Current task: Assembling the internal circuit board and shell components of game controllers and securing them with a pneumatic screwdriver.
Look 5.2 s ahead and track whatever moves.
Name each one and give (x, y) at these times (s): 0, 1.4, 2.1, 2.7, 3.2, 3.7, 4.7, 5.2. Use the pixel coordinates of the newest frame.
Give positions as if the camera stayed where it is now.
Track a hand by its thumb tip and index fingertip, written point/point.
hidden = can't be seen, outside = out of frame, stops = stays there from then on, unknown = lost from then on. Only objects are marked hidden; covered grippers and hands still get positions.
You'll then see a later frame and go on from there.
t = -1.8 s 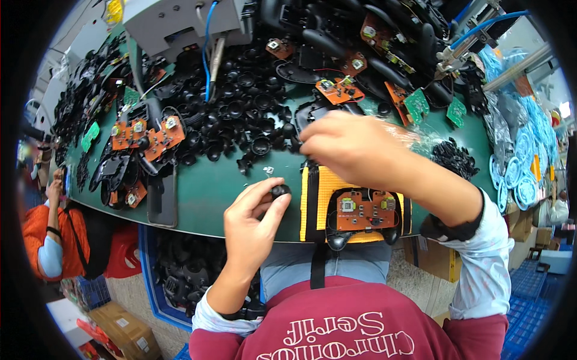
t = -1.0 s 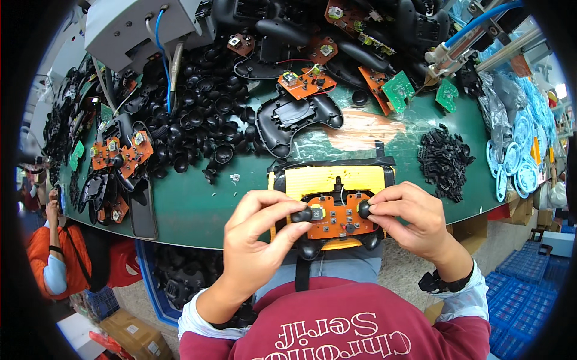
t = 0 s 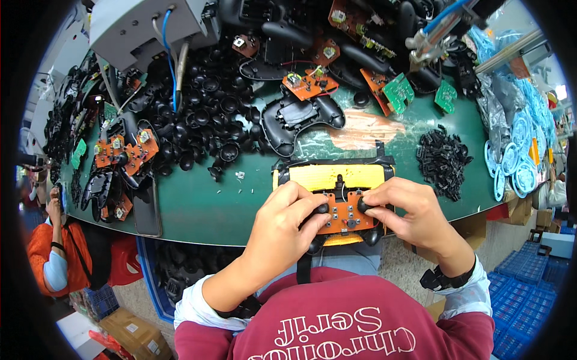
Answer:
controller back shell with orange circuit board: (343, 216) (338, 213) (326, 206) (340, 227) (340, 227) (343, 227) (347, 226) (367, 202)
black controller front shell: hidden hidden (471, 78) (445, 138) (348, 194) (338, 207) (348, 216) (371, 192)
left hand: (323, 217)/(323, 197) (326, 236)/(318, 183) (309, 234)/(320, 212) (328, 212)/(306, 128) (311, 221)/(285, 159) (322, 232)/(306, 185) (336, 235)/(333, 210) (346, 213)/(338, 184)
right hand: (372, 213)/(371, 199) (345, 234)/(343, 183) (455, 103)/(461, 92) (495, 157)/(482, 136) (369, 218)/(372, 167) (352, 233)/(352, 189) (350, 229)/(353, 207) (401, 195)/(399, 142)

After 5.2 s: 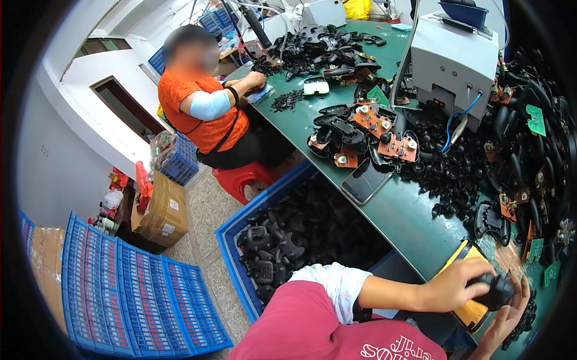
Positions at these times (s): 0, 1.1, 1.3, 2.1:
controller back shell with orange circuit board: (493, 292) (498, 282) (490, 280) (488, 291)
black controller front shell: (493, 292) (488, 291) (478, 288) hidden
left hand: (481, 291)/(490, 271) (473, 293)/(491, 276) (461, 286)/(479, 277) (478, 303)/(501, 285)
right hand: (504, 303)/(520, 276) (488, 303)/(507, 288) (480, 306)/(493, 294) unknown

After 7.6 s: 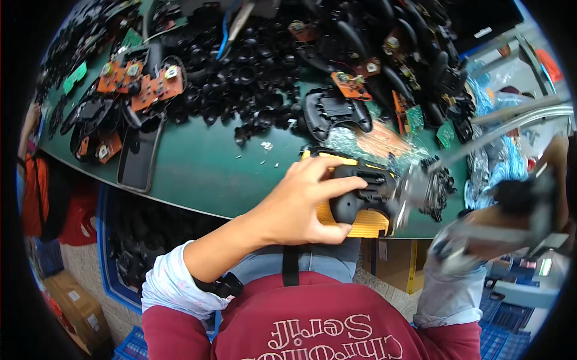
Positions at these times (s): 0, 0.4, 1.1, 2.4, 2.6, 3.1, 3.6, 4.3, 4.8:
controller back shell with orange circuit board: (362, 193) (371, 215) (361, 219) hidden hidden hidden hidden hidden hidden
pneumatic screwdriver with blue hose: (491, 220) (516, 126) (480, 71) stops
black controller back shell: (334, 110) (334, 110) (334, 110) (341, 218) (335, 228) stops
orange circuit board: (351, 85) (351, 85) (351, 85) (369, 171) (376, 198) (353, 198) (347, 205) (351, 187) (357, 189)
left hand: (334, 224)/(356, 182) (337, 210)/(354, 199) (350, 230)/(346, 207) (363, 191)/(359, 166) (363, 213)/(369, 187) (346, 216)/(339, 191) (343, 191)/(336, 198) (351, 189)/(347, 180) (357, 197)/(350, 181)

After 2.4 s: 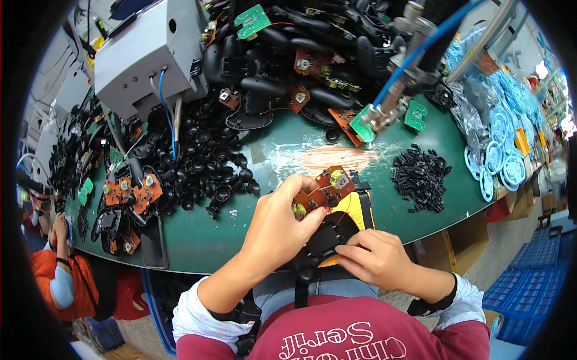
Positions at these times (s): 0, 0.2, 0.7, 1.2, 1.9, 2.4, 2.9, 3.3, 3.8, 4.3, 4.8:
orange circuit board: (323, 192) (329, 217) (316, 223) (316, 231) (313, 213) (317, 214) (322, 217) (327, 222) (323, 220) (324, 226) (322, 220)
left hand: (325, 212)/(311, 192) (329, 233)/(322, 209) (317, 241)/(306, 220) (308, 219)/(308, 226) (310, 217)/(309, 208) (317, 221)/(309, 208) (323, 228)/(316, 211) (325, 230)/(324, 221) (324, 225)/(325, 215) (321, 231)/(322, 220) (320, 223)/(317, 213)
right hand: (346, 260)/(342, 248) (347, 231)/(344, 215) (410, 135)/(408, 131) (392, 172)/(393, 170) (336, 236)/(352, 205) (340, 232)/(359, 204) (338, 240)/(358, 219) (335, 243)/(342, 181) (332, 243)/(330, 188) (333, 257)/(327, 195) (328, 247)/(325, 189)

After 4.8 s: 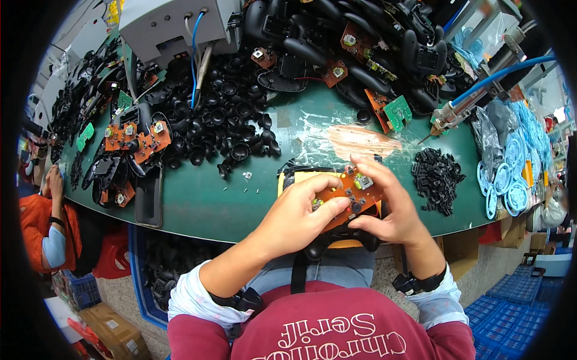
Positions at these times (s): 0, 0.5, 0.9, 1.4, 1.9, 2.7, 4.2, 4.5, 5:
black controller back shell: (341, 234) (347, 228) (334, 223) stops
orange circuit board: (347, 198) (349, 184) (346, 213) (335, 213) stops
black thumbstick cap: hidden hidden hidden hidden hidden hidden (227, 170) (241, 171) (314, 210)
black thumbstick cap: hidden hidden hidden hidden hidden hidden (346, 146) (379, 186) (359, 206)
left hand: (347, 199)/(343, 189) (331, 260)/(334, 226) (322, 252)/(307, 235) (321, 257)/(317, 232) (317, 255)/(314, 237) (309, 243)/(321, 227) (229, 174)/(217, 172) (245, 174)/(238, 176) (313, 221)/(315, 201)
right hand: (349, 227)/(360, 165) (372, 180)/(373, 158) (366, 210)/(371, 190) (357, 215)/(364, 196) (359, 217)/(363, 199) (358, 217)/(365, 200) (352, 151)/(340, 140) (385, 187)/(385, 176) (365, 216)/(368, 207)

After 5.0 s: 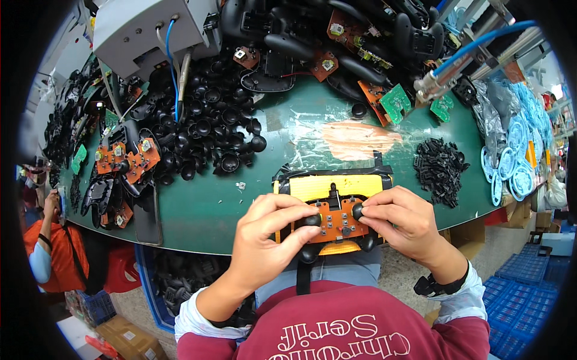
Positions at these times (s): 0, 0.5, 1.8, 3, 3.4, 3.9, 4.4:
black thumbstick cap: (311, 220) (293, 214) (294, 219) (315, 223) (315, 220) (314, 223) (315, 218)
left hand: (312, 232)/(312, 211) (294, 216)/(294, 205) (290, 224)/(294, 208) (314, 230)/(319, 211) (311, 232)/(318, 211) (317, 234)/(319, 214) (317, 227)/(316, 208)
right hand: (366, 221)/(368, 212) (338, 221)/(339, 212) (337, 228)/(331, 224) (365, 225)/(365, 215) (366, 224)/(366, 212) stops

